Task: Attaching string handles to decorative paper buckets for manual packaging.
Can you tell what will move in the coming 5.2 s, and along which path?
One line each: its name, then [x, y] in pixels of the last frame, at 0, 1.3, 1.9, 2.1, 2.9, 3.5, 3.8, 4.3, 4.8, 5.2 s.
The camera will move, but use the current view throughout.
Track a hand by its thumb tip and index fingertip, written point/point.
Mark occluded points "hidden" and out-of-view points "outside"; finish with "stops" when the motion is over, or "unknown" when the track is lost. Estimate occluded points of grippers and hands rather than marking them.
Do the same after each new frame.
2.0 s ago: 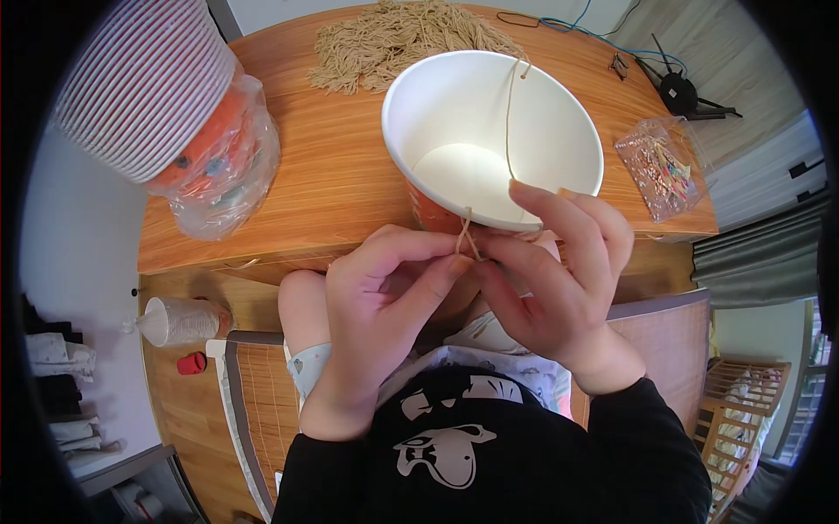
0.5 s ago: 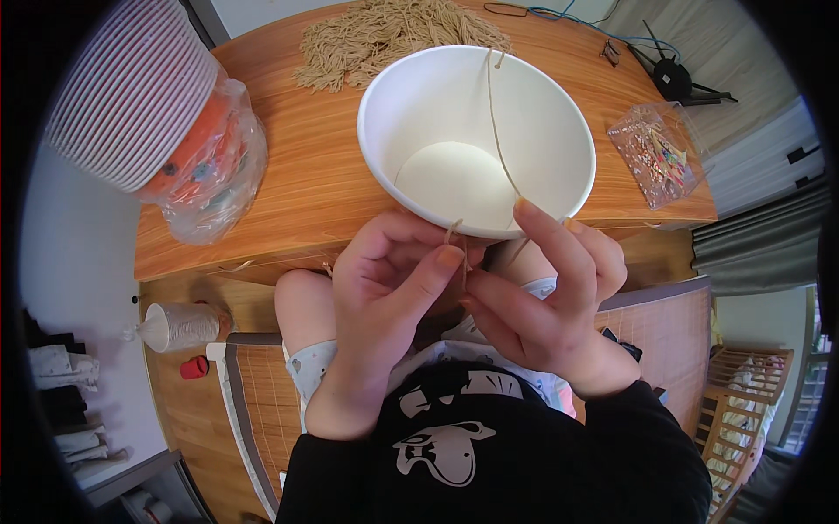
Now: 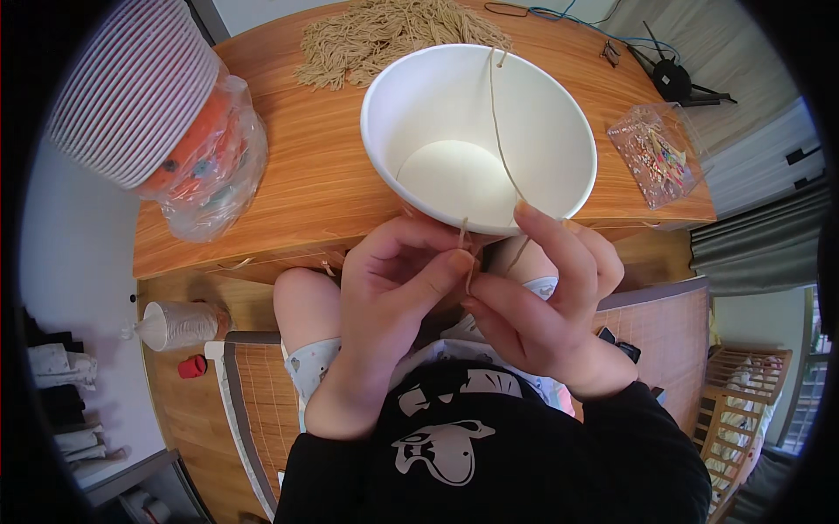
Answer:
tan string handle: [502, 155] [502, 159] [513, 166] [516, 166] [494, 152] [478, 166] [481, 167] [495, 161] stops
left hand: [450, 263]/[449, 244] [467, 287]/[467, 253] [470, 265]/[483, 245] [458, 261]/[474, 240] [461, 254]/[452, 237] [457, 250]/[448, 239] [460, 255]/[446, 244] [455, 260]/[445, 250] [457, 253]/[447, 242] [459, 261]/[451, 249]
right hand: [479, 296]/[482, 285] [494, 270]/[497, 267] [499, 273]/[492, 271] [494, 276]/[491, 268] [500, 247]/[493, 235] [493, 251]/[491, 235] [491, 243]/[474, 224] [496, 256]/[503, 264] [503, 263]/[516, 263] [505, 269]/[526, 278]

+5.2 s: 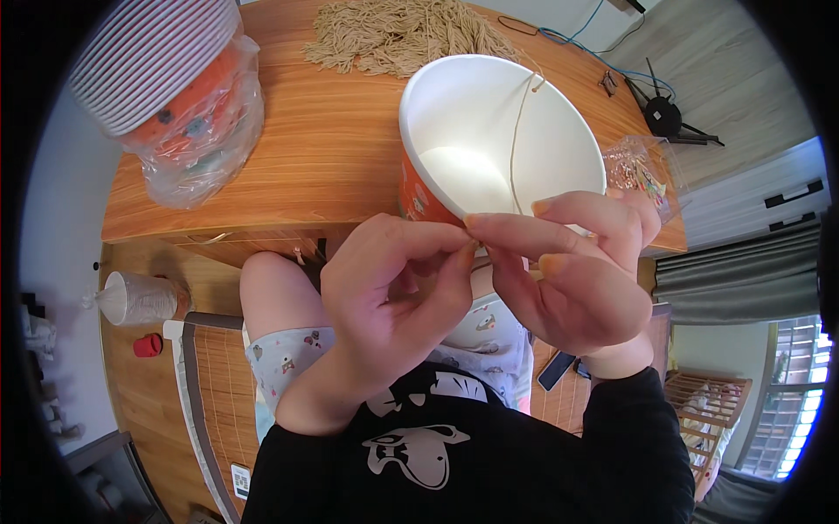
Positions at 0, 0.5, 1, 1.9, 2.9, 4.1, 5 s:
orange paper bucket with white inside: [496, 147] [498, 151] [497, 149] [498, 152] [493, 147] [505, 153] [547, 135]
tan string handle: [511, 168] [515, 172] [513, 173] [515, 175] [509, 175] [504, 172] [547, 135]
left hand: [460, 257]/[456, 243] [458, 265]/[459, 250] [469, 259]/[464, 242] [464, 266]/[466, 249] [474, 257]/[469, 241] [486, 247]/[488, 236] [510, 238]/[528, 215]
right hand: [507, 269]/[529, 278] [496, 259]/[509, 275] [505, 247]/[483, 232] [505, 250]/[493, 248] [496, 253]/[504, 232] [551, 263]/[643, 260] [575, 260]/[594, 221]

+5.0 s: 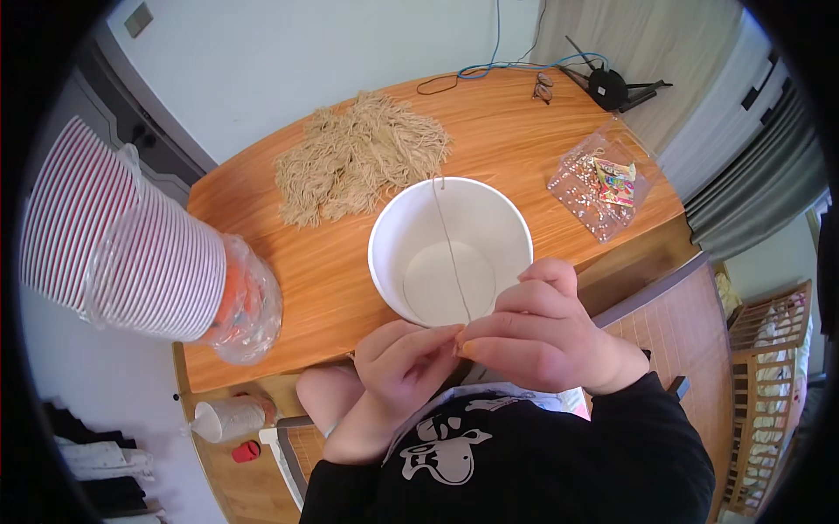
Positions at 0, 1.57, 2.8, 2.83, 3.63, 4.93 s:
orange paper bucket with white inside: [451, 255] [467, 219] [550, 102] stops
tan string handle: [451, 255] [441, 291] [544, 121] stops
orange paper bucket with white inside: hidden hidden [62, 173] [62, 171] [196, 77] [388, 257]
left hand: [452, 339]/[452, 326] [379, 286]/[371, 277] [38, 224]/[45, 229] [40, 221]/[45, 227] [117, 336]/[59, 301] [548, 503]/[552, 440]
right hand: [486, 351]/[466, 341] [533, 274]/[528, 258] [396, 175]/[398, 172] [396, 180]/[398, 176] [418, 176]/[416, 171] [586, 466]/[568, 467]

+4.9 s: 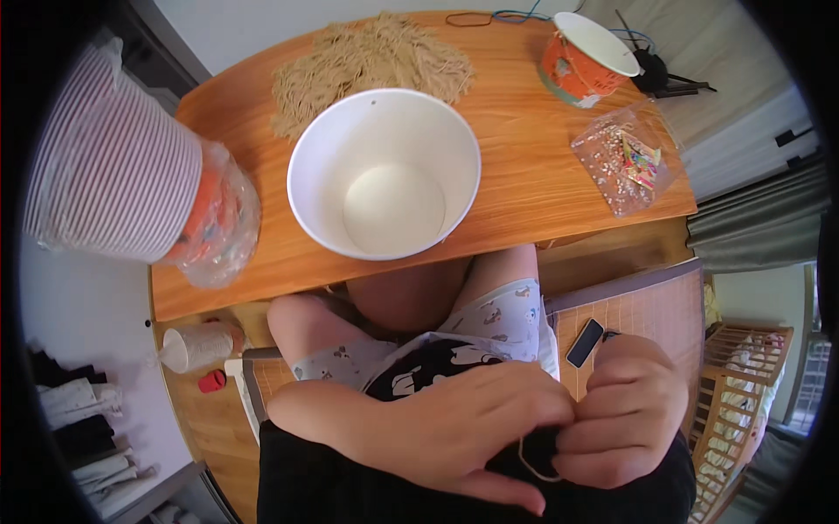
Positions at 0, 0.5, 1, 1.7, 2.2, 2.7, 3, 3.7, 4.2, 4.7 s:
orange paper bucket with white inside: [385, 177] [385, 177] [385, 177] [384, 184] [390, 185] [386, 189] [382, 191] [376, 200] stops
tan string handle: [530, 465] [455, 362] [425, 370] [422, 375] [433, 372] [438, 373] [437, 374] [428, 379] [423, 368] [413, 351]
left hand: [537, 497]/[557, 430] [447, 373]/[442, 375] [393, 360]/[399, 377] [367, 351]/[375, 369] [378, 350]/[382, 368] [393, 347]/[396, 365] [398, 346]/[400, 365] [403, 336]/[405, 355] [402, 311]/[419, 325] [405, 308]/[419, 315]
right hand: [578, 458]/[563, 458] [489, 372]/[472, 358] [454, 287]/[442, 257] [434, 251]/[407, 243] [427, 259]/[425, 250] [418, 267]/[429, 254] [417, 265]/[427, 252] [414, 270]/[421, 255] [654, 154]/[659, 151] [624, 135]/[628, 125]

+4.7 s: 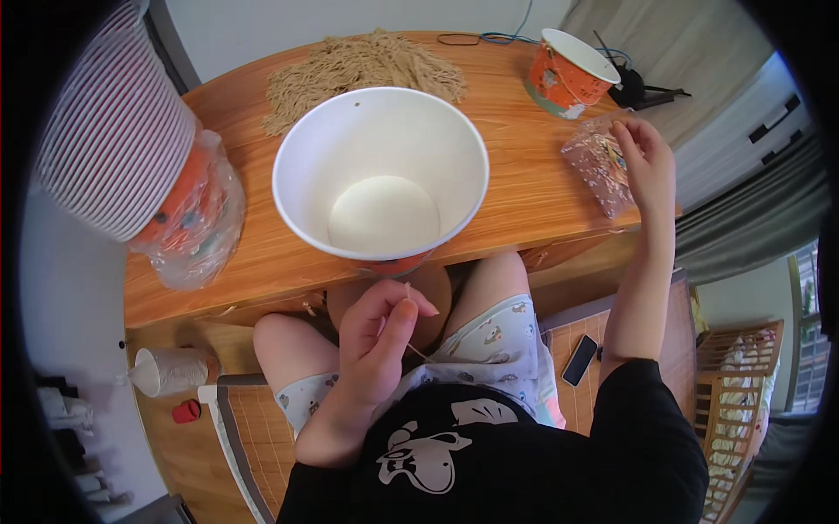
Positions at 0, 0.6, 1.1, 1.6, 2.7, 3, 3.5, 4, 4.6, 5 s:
orange paper bucket with white inside: [381, 181] [381, 181] [381, 181] [381, 182] [379, 185] [386, 193] [415, 189] stops
tan string handle: [419, 352] [429, 342] [433, 326] [425, 297] [421, 364] [395, 262] [411, 285] [455, 277] [431, 301] [430, 292]
left hand: [409, 302]/[425, 311] [412, 305]/[424, 316] [431, 327]/[431, 323] [425, 310]/[415, 316] [404, 279]/[394, 282] [387, 300]/[377, 292] [396, 284]/[412, 302] [430, 308]/[439, 288] [424, 304]/[423, 283] [413, 286]/[417, 267]
right hand: [614, 133]/[617, 125] [454, 288]/[428, 279] [447, 309]/[442, 306] [471, 250]/[470, 220] [420, 252]/[419, 256] [435, 242]/[413, 238] [400, 343]/[431, 318] [483, 286]/[494, 266] [429, 340]/[435, 326] [448, 303]/[451, 287]

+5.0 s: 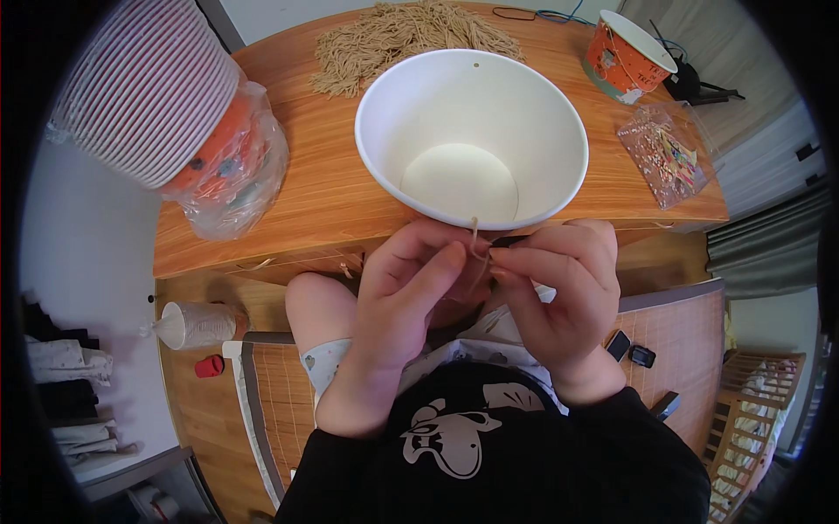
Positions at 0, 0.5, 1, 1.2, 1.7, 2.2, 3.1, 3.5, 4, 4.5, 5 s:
tan string handle: [478, 257] [483, 238] [428, 266] [429, 259] [461, 243] [466, 238] [443, 256] [444, 261] [484, 240] [499, 240] [516, 241]
left hand: [461, 248]/[467, 229] [476, 256]/[476, 239] [461, 249]/[453, 236] [459, 249]/[450, 238] [455, 259]/[445, 242] [457, 247]/[446, 232] [461, 245]/[451, 229] [468, 256]/[457, 239] [460, 272]/[464, 246] [479, 253]/[480, 226] [483, 249]/[490, 234]
right hand: [496, 271]/[503, 252] [497, 262]/[497, 245] [476, 244]/[456, 225] [489, 252]/[492, 238] [492, 233]/[491, 242] [495, 256]/[501, 258] [491, 237]/[505, 246] [498, 234]/[539, 273] [502, 253]/[503, 250] [522, 249]/[481, 257] [553, 241]/[579, 290]

